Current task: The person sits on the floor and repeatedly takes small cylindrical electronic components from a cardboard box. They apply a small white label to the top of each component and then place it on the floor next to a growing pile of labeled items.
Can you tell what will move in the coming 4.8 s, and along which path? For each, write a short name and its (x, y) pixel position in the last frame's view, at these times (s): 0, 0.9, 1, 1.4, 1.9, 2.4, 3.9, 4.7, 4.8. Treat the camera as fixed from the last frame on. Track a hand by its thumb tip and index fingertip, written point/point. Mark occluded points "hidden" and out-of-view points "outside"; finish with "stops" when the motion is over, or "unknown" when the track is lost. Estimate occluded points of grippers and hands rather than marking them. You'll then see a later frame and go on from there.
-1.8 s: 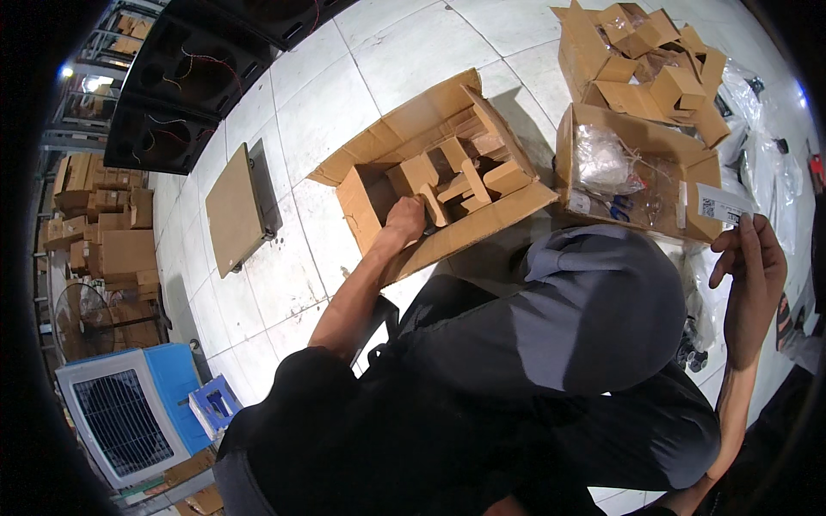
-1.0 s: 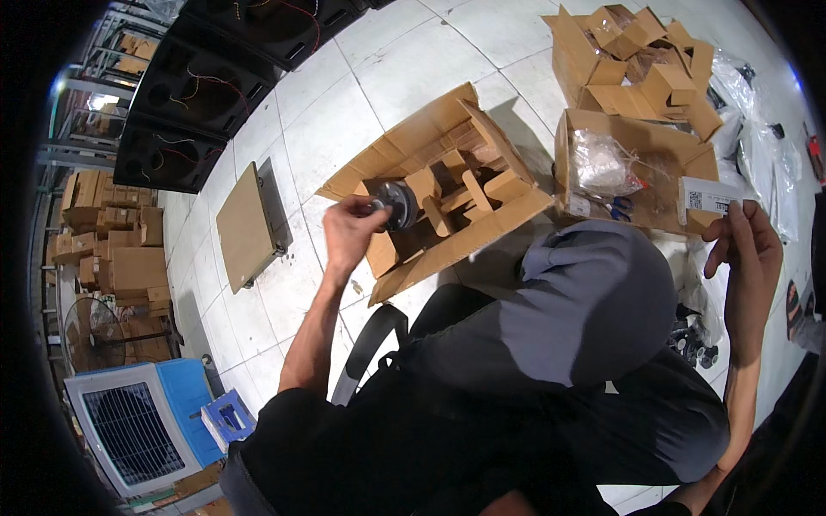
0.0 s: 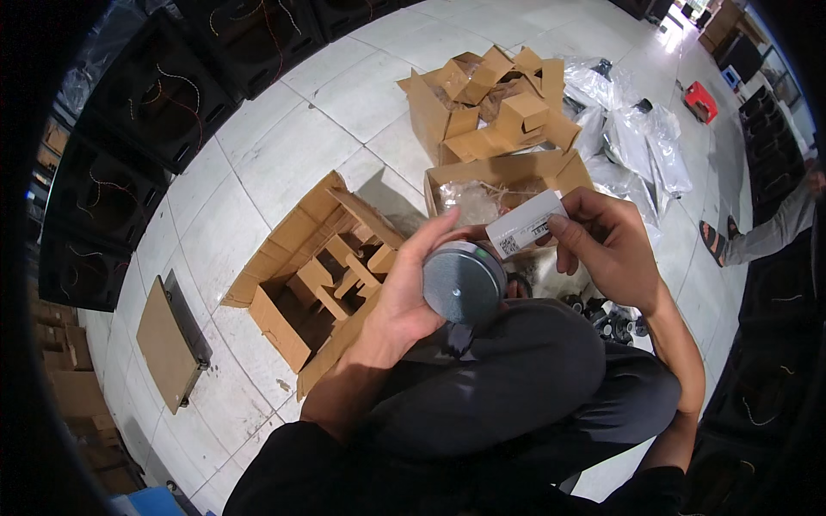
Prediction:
round black and silver speaker driver: (462, 283) (484, 313) (485, 313) (483, 294) (491, 254) (485, 257) (468, 218) (554, 350) (544, 348)
small white QR code label: (523, 233) (534, 264) (537, 262) (513, 262) (485, 262) (488, 258) (466, 216) hidden hidden
white label backing paper: (524, 218) (532, 257) (531, 259) (516, 227) (487, 189) (479, 193) hidden hidden hidden
left hand: (442, 209)/(487, 234) (506, 257)/(522, 260) (506, 258)/(522, 261) (487, 236)/(504, 242) (475, 205)/(501, 214) (470, 208)/(493, 213) (418, 156)/(419, 152) (378, 199)/(386, 201) (383, 213)/(398, 221)
right hand: (554, 224)/(549, 228) (557, 259)/(553, 233) (560, 259)/(557, 235) (603, 206)/(604, 194) (514, 255)/(522, 241) (509, 244)/(526, 202) (483, 226)/(492, 213) (555, 362)/(567, 354) (550, 359)/(560, 350)

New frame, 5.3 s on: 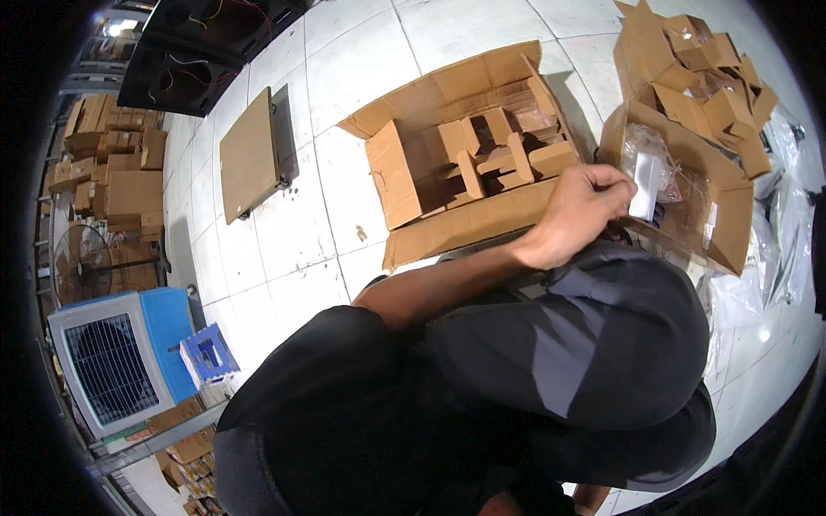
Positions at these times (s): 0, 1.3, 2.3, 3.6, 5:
cardboard box with dividers: (465, 157) (499, 145) (472, 153) (475, 145) (484, 146)
left hand: (633, 189)/(639, 194) (468, 149)/(467, 147) (427, 174)/(404, 134) (469, 127)/(449, 137) (438, 140)/(435, 123)
right hand: (644, 371)/(648, 370) (743, 209)/(745, 224) (683, 254)/(687, 249) (683, 260)/(683, 256) (726, 256)/(722, 243)

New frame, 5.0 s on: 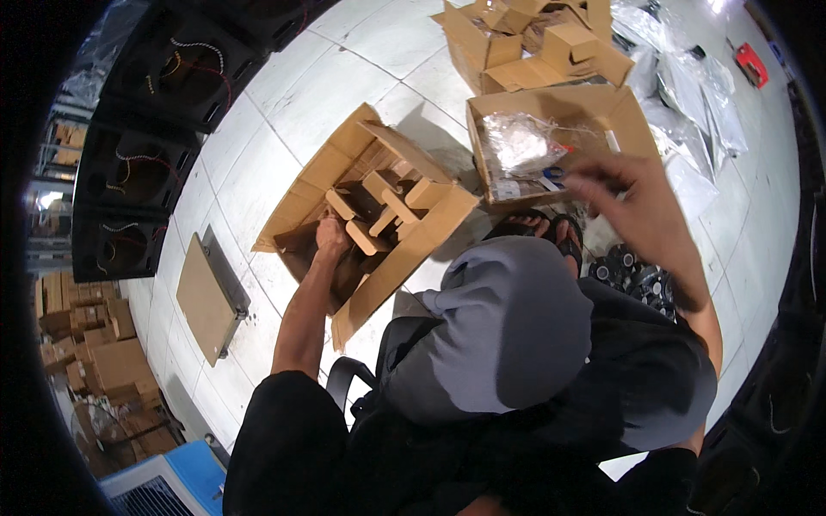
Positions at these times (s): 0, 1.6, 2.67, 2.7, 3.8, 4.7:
round black and silver speaker driver: hidden hidden (322, 236) (326, 234) (359, 218) (376, 181)
blue-handled scissors: (558, 180) (558, 180) (558, 180) (558, 180) (558, 180) (578, 174)
left hand: (346, 227)/(337, 214) (347, 225)/(348, 227) (322, 243)/(303, 238) (326, 242)/(307, 237) (365, 224)/(352, 217) (396, 198)/(390, 184)
right hand: (581, 184)/(578, 174) (621, 162)/(614, 160) (658, 181)/(649, 183) (657, 189)/(648, 190) (569, 182)/(570, 179) (587, 179)/(586, 162)

